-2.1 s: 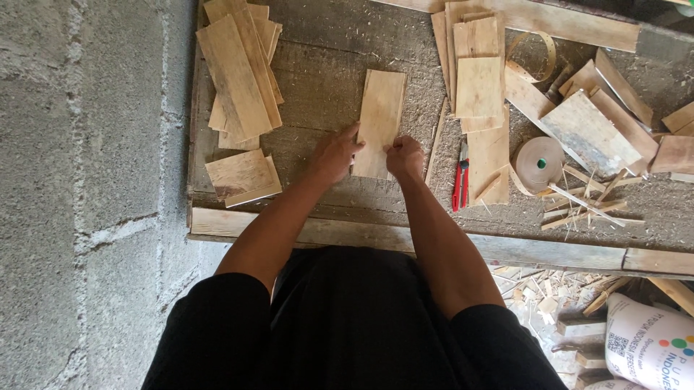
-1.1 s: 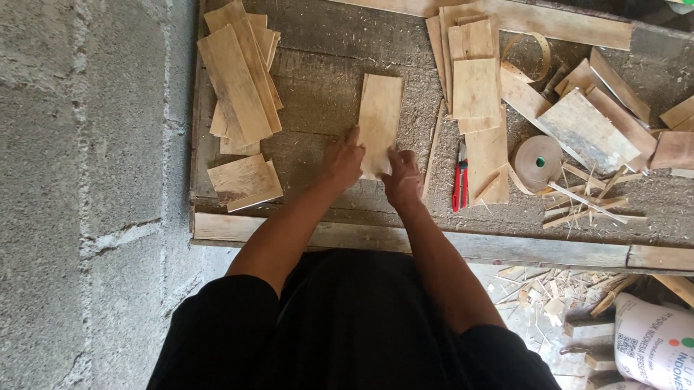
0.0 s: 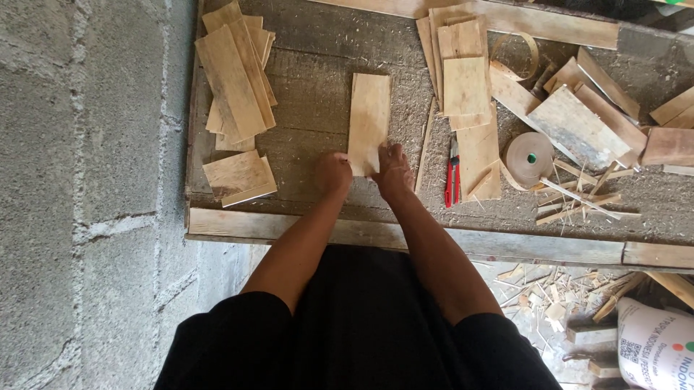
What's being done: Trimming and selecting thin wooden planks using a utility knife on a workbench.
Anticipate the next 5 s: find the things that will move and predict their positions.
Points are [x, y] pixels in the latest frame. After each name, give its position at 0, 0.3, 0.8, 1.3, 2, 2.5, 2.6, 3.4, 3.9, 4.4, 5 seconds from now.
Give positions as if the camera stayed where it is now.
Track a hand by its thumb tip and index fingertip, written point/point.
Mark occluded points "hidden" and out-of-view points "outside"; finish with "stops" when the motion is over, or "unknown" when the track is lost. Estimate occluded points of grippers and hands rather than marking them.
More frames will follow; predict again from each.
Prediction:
red utility knife: [452, 177] [452, 177] [452, 177] [452, 177] [452, 177] [452, 177] [452, 177] [417, 141] [394, 105] stops
left hand: [344, 162]/[347, 160] [344, 160]/[347, 162] [352, 140]/[350, 126] [356, 128]/[358, 111] [366, 143]/[366, 120] [372, 158]/[382, 121] [373, 164]/[381, 120] stops
right hand: [370, 180]/[380, 146] [369, 178]/[381, 148] [372, 182]/[384, 149] [371, 177]/[384, 151] [373, 179]/[384, 151] [398, 173]/[411, 154] [434, 177]/[446, 163] [416, 159]/[422, 133] [392, 129]/[402, 94] [386, 128]/[401, 90] [398, 126]/[398, 91]

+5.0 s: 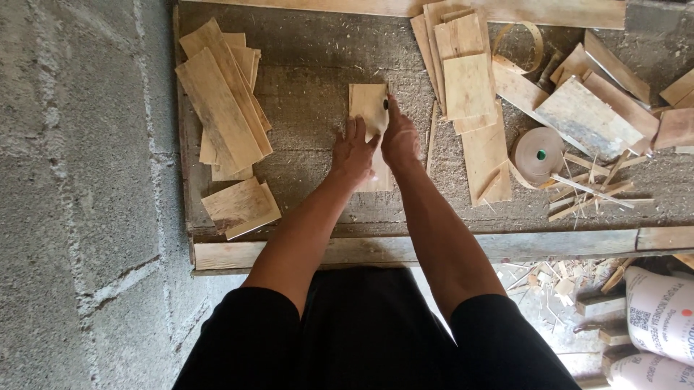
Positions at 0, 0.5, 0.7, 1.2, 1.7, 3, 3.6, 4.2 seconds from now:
red utility knife: [387, 110] [388, 116] [388, 119] [390, 130] [392, 146] [395, 199] [395, 227] [400, 129]
right hand: [396, 135]/[393, 97] [397, 134]/[394, 103] [396, 134]/[390, 109] [397, 144]/[395, 118] [397, 156]/[395, 129] [395, 218]/[397, 183] [399, 241]/[394, 210] [399, 134]/[398, 109]

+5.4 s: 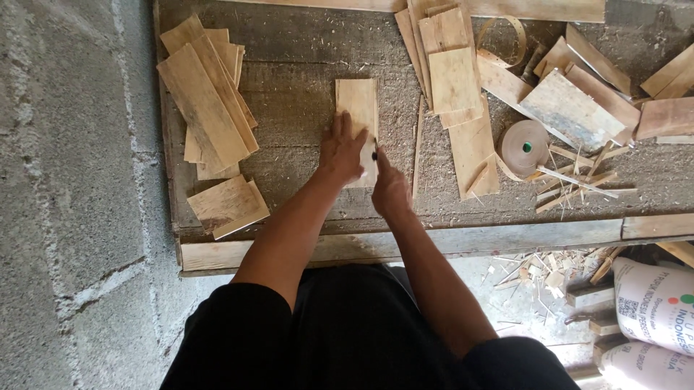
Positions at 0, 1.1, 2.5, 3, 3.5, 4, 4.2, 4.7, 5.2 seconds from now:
pale rectangular wooden plank: [358, 130] [357, 133] [355, 134] [357, 135] [358, 133] [358, 131] [362, 131] [367, 129] [413, 144]
tan wooden plank with a small knot: hidden hidden hidden hidden hidden hidden hidden [390, 128] [371, 139]
red utility knife: [375, 158] [378, 108] [431, 163] [446, 181] stops
thin wooden strip: [418, 146] [418, 146] [418, 146] [418, 146] [411, 141] [573, 180] [625, 199] hidden hidden
thin wooden strip: hidden hidden [400, 129] [398, 122] [400, 132] [562, 175] [610, 192] stops
left hand: [362, 174]/[366, 126] [361, 178]/[366, 129] [361, 177]/[365, 126] [363, 175]/[367, 128] [362, 173]/[367, 129] [363, 173]/[362, 135] [376, 174]/[359, 141] [380, 174]/[343, 143] [381, 186]/[352, 158]
right hand: [385, 176]/[379, 148] [386, 124]/[385, 96] [432, 192]/[436, 157] [406, 164]/[423, 147] [404, 174]/[407, 175] [536, 186]/[523, 197] [571, 180]/[598, 190] [399, 183]/[398, 173] [423, 174]/[423, 170]

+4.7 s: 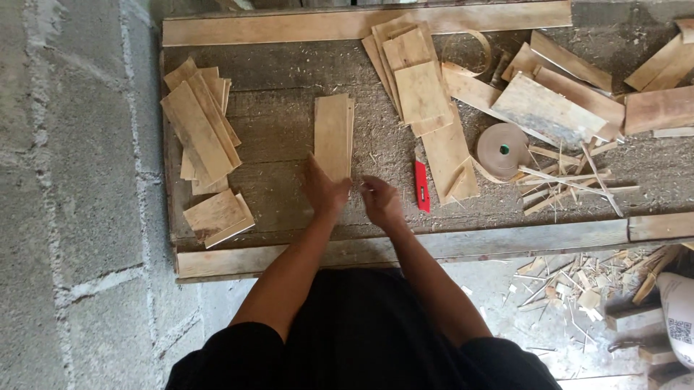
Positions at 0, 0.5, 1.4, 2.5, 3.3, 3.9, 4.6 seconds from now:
pale rectangular wooden plank: [332, 139] [382, 152] [391, 153] stops
tan wooden plank with a small knot: [350, 135] [336, 146] [346, 166] [288, 190] [290, 196] [302, 197] [247, 175]
short squarish wooden plank: [420, 92] [420, 92] [420, 92] [420, 94] [449, 75] [322, 150] [322, 150]
left hand: [347, 178]/[307, 151] [350, 190]/[318, 164] [339, 205]/[333, 200] [279, 232]/[276, 225] [276, 237]/[275, 229] [282, 239]/[282, 230] [253, 222]/[252, 220]
right hand: [363, 185]/[363, 176] [392, 178]/[393, 175] [364, 161]/[359, 166] [421, 121]/[446, 105] [455, 105]/[451, 108] [325, 149]/[325, 145] [411, 146]/[406, 148]

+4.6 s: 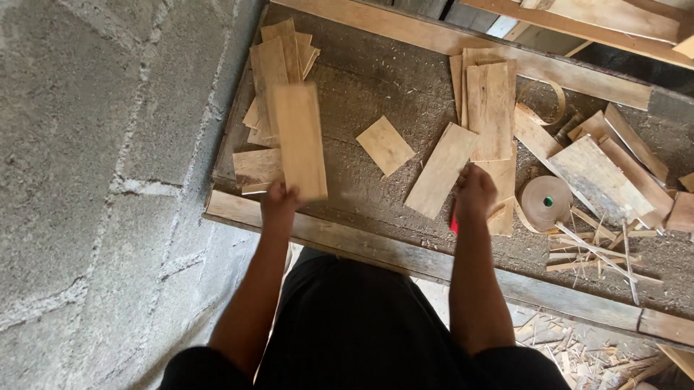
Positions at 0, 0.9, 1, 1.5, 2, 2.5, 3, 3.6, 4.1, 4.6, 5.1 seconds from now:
pale rectangular wooden plank: [441, 170] [441, 170] [441, 170] [438, 170] [460, 176] [464, 180] [474, 165] [422, 161] [403, 158] stops
tan wooden plank with a small knot: [300, 142] [286, 76] stops
short squarish wooden plank: [385, 146] [385, 146] [384, 144] [392, 155] [396, 154] [388, 145] [398, 108] [393, 161] hidden hidden hidden
left hand: [296, 187]/[295, 184] [371, 165]/[360, 148] [380, 168]/[368, 143] [384, 179]/[385, 123] [389, 154]/[412, 143] [400, 146]/[405, 146] [388, 112]/[389, 118] [379, 153]/[380, 155] [383, 161]/[378, 142] [382, 162]/[374, 131] [380, 162]/[377, 131]
right hand: [472, 168]/[466, 168] [406, 208]/[455, 192] [403, 207]/[452, 189] [432, 206]/[439, 206] [445, 209]/[447, 210] [447, 212]/[450, 213] [444, 202]/[464, 194] [416, 200]/[434, 181] [398, 195]/[414, 176] stops

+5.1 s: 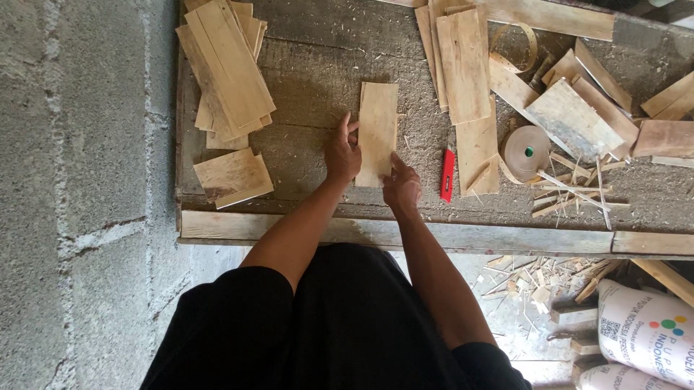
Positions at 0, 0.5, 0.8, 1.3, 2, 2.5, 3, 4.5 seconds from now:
red utility knife: [447, 173] [447, 173] [447, 173] [447, 173] [447, 173] [450, 148] [401, 121] [397, 140]
left hand: [355, 145]/[347, 112] [349, 133]/[342, 109] [350, 132]/[342, 109] [354, 139]/[354, 112] [373, 152]/[369, 128] [378, 163]/[386, 118] [372, 154]/[383, 119] [369, 158]/[386, 115]
right hand: [382, 177]/[394, 153] [383, 177]/[393, 153] [382, 176]/[394, 152] [383, 175]/[393, 153] [403, 168]/[416, 155] [440, 159]/[445, 160] [399, 135]/[399, 115] [399, 157]/[395, 138]

